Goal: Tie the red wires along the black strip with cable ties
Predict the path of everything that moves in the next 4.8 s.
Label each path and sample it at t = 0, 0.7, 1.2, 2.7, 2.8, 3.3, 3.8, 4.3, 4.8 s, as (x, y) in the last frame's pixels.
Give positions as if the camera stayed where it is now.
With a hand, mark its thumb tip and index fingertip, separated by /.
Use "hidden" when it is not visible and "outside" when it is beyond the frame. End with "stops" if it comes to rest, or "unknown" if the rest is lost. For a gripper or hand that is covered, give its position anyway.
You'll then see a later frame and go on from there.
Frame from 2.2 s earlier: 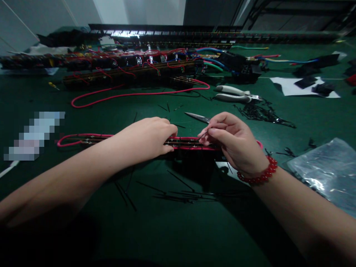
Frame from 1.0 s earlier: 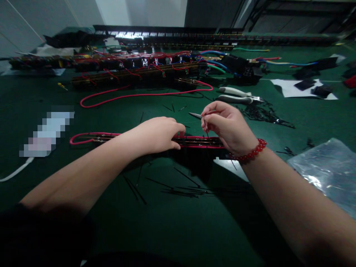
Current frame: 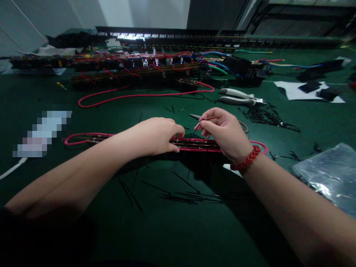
black cable tie: (197, 126) (194, 130) (190, 134) (191, 136) (191, 136) (189, 138) (186, 140) (187, 138) (190, 140)
left hand: (179, 148)/(181, 139) (180, 149)/(181, 139) (180, 148)/(177, 140) (188, 153)/(181, 140) (188, 152)/(181, 139) (190, 150)/(178, 142) (191, 148)/(176, 142) (190, 146)/(182, 142) (188, 147)/(186, 148)
right hand: (199, 123)/(201, 120) (195, 130)/(196, 125) (191, 134)/(191, 131) (191, 136)/(190, 135) (191, 137)/(190, 135) (190, 139)/(188, 136) stops

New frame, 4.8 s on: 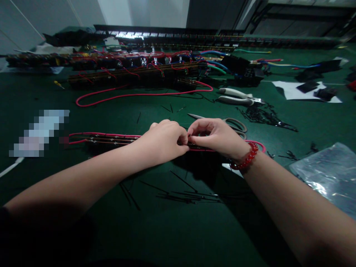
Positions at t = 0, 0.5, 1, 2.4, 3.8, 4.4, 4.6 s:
left hand: (186, 146)/(184, 147) (188, 144)/(184, 149) (188, 143)/(181, 147) (187, 144)/(180, 147) (184, 140)/(179, 145) stops
right hand: (188, 141)/(187, 137) (189, 142)/(189, 136) (187, 141)/(189, 139) (190, 142)/(194, 141) (185, 151)/(188, 140) (188, 149)/(191, 146) (189, 149)/(192, 147)

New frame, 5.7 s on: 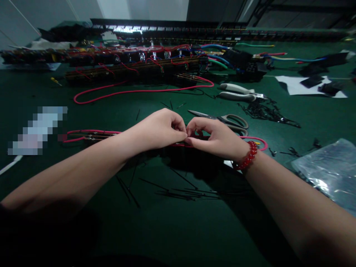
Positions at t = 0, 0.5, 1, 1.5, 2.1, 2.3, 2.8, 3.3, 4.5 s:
black cable tie: (186, 138) (188, 139) (189, 140) (190, 142) (190, 142) (191, 142) hidden hidden (185, 149)
left hand: (183, 136)/(183, 138) (187, 138)/(185, 140) (186, 140)/(185, 141) (185, 140)/(185, 145) (185, 140)/(185, 144) (185, 141)/(187, 145) (186, 148)/(183, 154) (186, 158)/(188, 164) (182, 161)/(183, 159)
right hand: (186, 140)/(188, 138) (187, 144)/(188, 142) (187, 145)/(191, 145) (186, 147)/(191, 145) (187, 147)/(191, 146) (187, 147)/(190, 146) (187, 149)/(188, 148) (188, 149)/(186, 148) (192, 147)/(185, 140)

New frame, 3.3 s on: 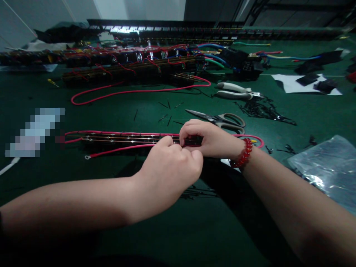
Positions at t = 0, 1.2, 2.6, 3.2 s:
right hand: (185, 148)/(183, 147) (189, 146)/(183, 139) (186, 150)/(182, 144) (186, 150)/(182, 145)

